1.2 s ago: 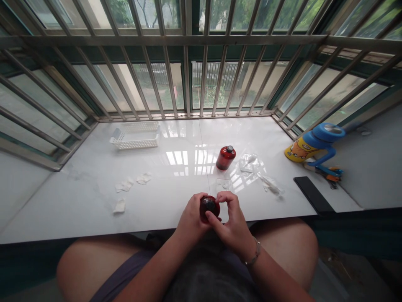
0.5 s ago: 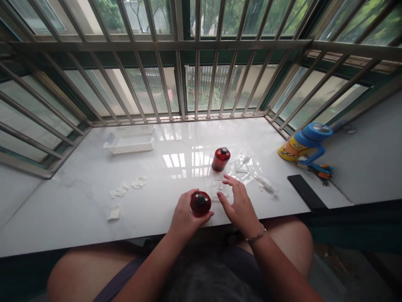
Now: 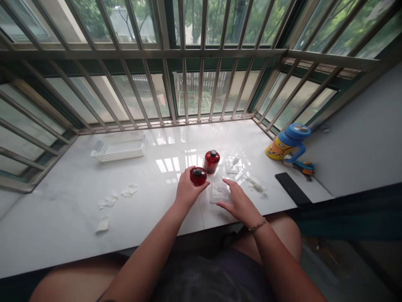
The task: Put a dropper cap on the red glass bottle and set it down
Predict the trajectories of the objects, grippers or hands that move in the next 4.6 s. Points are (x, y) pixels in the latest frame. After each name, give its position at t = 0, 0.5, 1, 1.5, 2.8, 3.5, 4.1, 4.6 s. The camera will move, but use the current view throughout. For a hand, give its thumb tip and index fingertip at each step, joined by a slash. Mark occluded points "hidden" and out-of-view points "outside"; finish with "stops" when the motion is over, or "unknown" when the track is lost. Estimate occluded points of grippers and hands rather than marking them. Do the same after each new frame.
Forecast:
white and clear dropper: (254, 184) (257, 183) (238, 191) (227, 187) (221, 186) stops
left hand: (208, 183)/(196, 168) (209, 199)/(207, 190) (223, 217)/(223, 197) (223, 218)/(223, 197) (220, 216)/(222, 198) stops
right hand: (219, 199)/(223, 180) (257, 185)/(260, 182) (238, 193)/(238, 187) (228, 192)/(229, 174) (222, 191)/(227, 177) (221, 201)/(233, 180) (223, 198)/(232, 182) (228, 197)/(235, 186)

